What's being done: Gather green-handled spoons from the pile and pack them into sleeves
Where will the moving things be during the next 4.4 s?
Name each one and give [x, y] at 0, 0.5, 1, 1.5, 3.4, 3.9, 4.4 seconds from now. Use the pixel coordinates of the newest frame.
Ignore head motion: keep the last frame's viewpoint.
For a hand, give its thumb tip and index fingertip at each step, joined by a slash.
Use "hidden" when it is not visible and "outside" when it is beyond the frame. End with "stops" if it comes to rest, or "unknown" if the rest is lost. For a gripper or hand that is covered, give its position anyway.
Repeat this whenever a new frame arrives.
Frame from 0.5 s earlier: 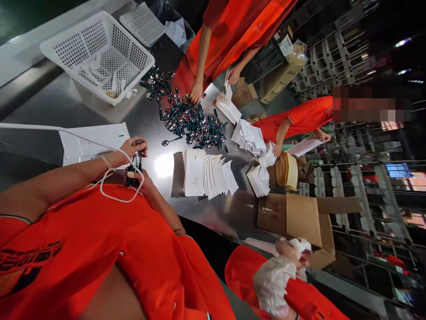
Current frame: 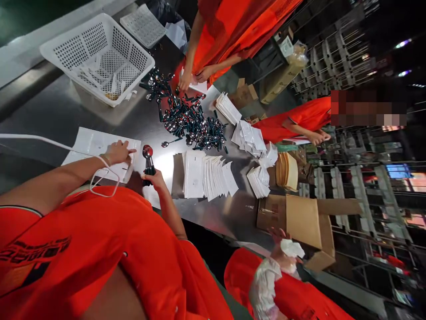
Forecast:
white packaging sleeve: [105, 151] [111, 151] [120, 146] [123, 172] [134, 175] [144, 170] [145, 169]
left hand: [128, 156]/[131, 154] [132, 161]/[132, 159] [136, 161]/[139, 163] [146, 156]/[146, 154] [154, 159]/[148, 160] [152, 156]/[147, 157] unknown
right hand: [139, 175]/[146, 173] [140, 180]/[144, 177] [147, 174]/[147, 170] [151, 167]/[149, 167] [152, 152]/[149, 150] [205, 159]/[204, 163] [159, 161]/[161, 161]

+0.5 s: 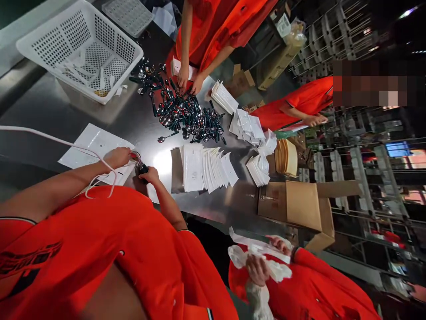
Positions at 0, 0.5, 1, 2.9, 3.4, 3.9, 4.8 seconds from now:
white packaging sleeve: [106, 150] [114, 145] [120, 171] [131, 173] [140, 168] [141, 167] [141, 171]
left hand: [129, 159]/[129, 157] [133, 159]/[136, 161] [143, 153]/[143, 151] [150, 155]/[145, 157] [148, 152]/[143, 154] unknown
right hand: [139, 178]/[143, 174] [146, 171]/[145, 167] [149, 164]/[147, 164] [148, 148]/[145, 146] [203, 152]/[202, 156] [156, 158]/[158, 157] [154, 159]/[157, 159]

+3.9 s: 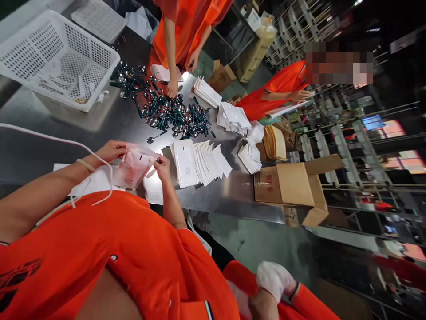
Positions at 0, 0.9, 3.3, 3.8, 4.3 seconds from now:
white packaging sleeve: [68, 170] [68, 170] [68, 170] [84, 168] [94, 167]
right hand: [147, 158]/[149, 158] [145, 160]/[147, 159] [154, 113]/[149, 109] [151, 123]/[146, 122] [146, 142]/[144, 140]

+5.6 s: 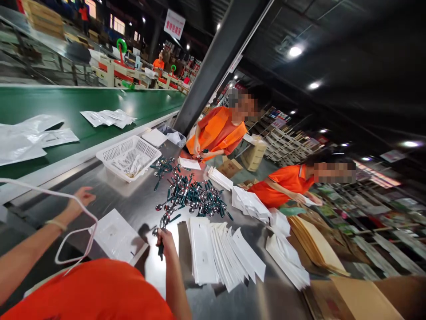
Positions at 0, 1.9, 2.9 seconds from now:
bunch of green-handled spoons: [160, 240] [119, 230] [124, 229]
right hand: [154, 224]/[160, 231] [165, 212]/[168, 204] [153, 206]/[153, 208]

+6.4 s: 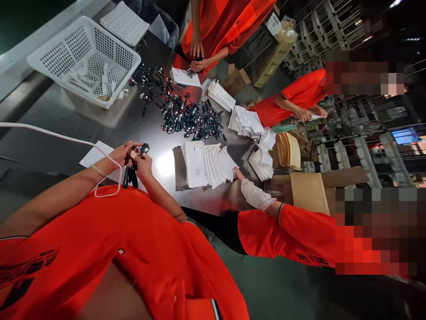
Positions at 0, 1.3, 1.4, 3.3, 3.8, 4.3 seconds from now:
bunch of green-handled spoons: [132, 167] [126, 137] [128, 138] hidden [118, 157] [125, 158]
left hand: [137, 139]/[141, 147] [117, 134]/[118, 129] [118, 135]/[120, 130] unknown
right hand: [127, 148]/[134, 154] [150, 147]/[153, 144] [138, 150]/[145, 148] [171, 129]/[169, 130] [164, 127]/[163, 127] [170, 119]/[172, 125]

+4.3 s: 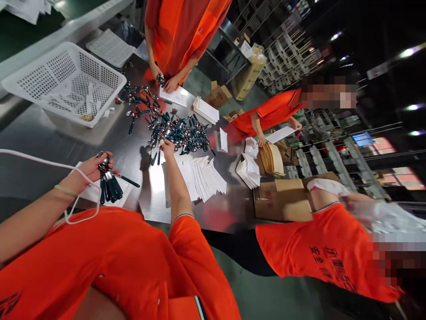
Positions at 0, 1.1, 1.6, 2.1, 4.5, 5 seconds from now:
bunch of green-handled spoons: [109, 180] [115, 180] [140, 188] [133, 198] hidden hidden
white packaging sleeve: [105, 185] [105, 185] [94, 186] [94, 185] [123, 187] [118, 193]
left hand: [107, 158]/[110, 155] [125, 152]/[119, 153] [117, 184]/[115, 181] [126, 193]/[117, 193] [134, 165]/[127, 170] [132, 176]/[131, 173]
right hand: [157, 136]/[159, 141] [105, 186]/[109, 185] [138, 203]/[141, 199] [135, 209]/[140, 206] [146, 174]/[150, 174] [129, 166]/[126, 164]

